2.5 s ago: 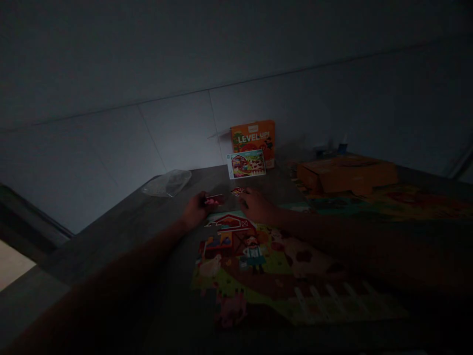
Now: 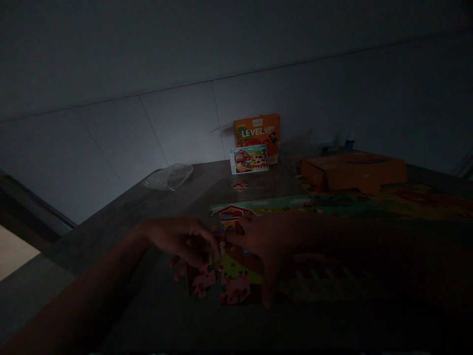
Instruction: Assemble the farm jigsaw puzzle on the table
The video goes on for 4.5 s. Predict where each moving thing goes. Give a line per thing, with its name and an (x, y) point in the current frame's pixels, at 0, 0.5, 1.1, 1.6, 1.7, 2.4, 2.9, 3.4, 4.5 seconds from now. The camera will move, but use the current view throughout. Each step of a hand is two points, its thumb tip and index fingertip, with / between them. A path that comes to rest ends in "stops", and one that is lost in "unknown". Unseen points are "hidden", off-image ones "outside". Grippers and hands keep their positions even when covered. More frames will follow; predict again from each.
pink pig puzzle piece: (201, 281) (205, 283) (214, 251) (206, 257) (205, 262) (210, 291) (207, 292) (205, 292) (206, 282)
left hand: (207, 270)/(217, 263) (203, 277)/(213, 263) (210, 266)/(229, 249) (219, 254)/(212, 246) (216, 263)/(217, 252) (224, 290)/(230, 293) (219, 291)/(228, 294) (217, 306)/(219, 285) (196, 306)/(223, 267)
right hand: (272, 307)/(226, 242) (277, 312)/(220, 238) (277, 309)/(224, 241) (272, 307)/(224, 240) (272, 307)/(224, 241) (275, 308)/(225, 241) (275, 306)/(218, 236) stops

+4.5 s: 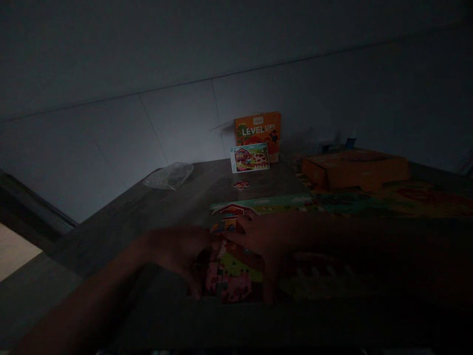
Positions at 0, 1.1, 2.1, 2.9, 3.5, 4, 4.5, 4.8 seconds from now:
left hand: (197, 304)/(223, 266) (205, 309)/(234, 271) (216, 268)/(215, 259) (212, 210)/(218, 210) (214, 218)/(219, 215) (220, 218)/(227, 220) (224, 219)/(228, 215) (224, 220)/(228, 215)
right hand: (274, 306)/(221, 236) (271, 308)/(223, 237) (263, 302)/(225, 239) (240, 202)/(237, 194) unknown

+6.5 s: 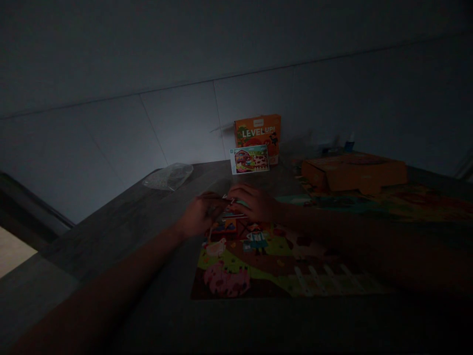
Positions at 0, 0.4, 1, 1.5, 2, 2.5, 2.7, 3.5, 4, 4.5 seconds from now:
red barn puzzle piece: (231, 203) (218, 216) (215, 210) (218, 211) stops
left hand: (225, 208)/(232, 209) (215, 217)/(216, 214) (213, 213)/(209, 213) (215, 216)/(210, 215) (215, 219)/(213, 219) (216, 220)/(215, 223) (216, 220)/(215, 224) (214, 222)/(218, 222) (213, 222)/(218, 220) (211, 216)/(215, 217)
right hand: (234, 205)/(228, 202) (239, 203)/(229, 200) (240, 203)/(230, 200) (240, 204)/(230, 202) (238, 207)/(225, 204) (234, 214)/(223, 209) (233, 216)/(224, 215) (234, 216)/(223, 215) (234, 215)/(228, 212) (234, 215)/(228, 214)

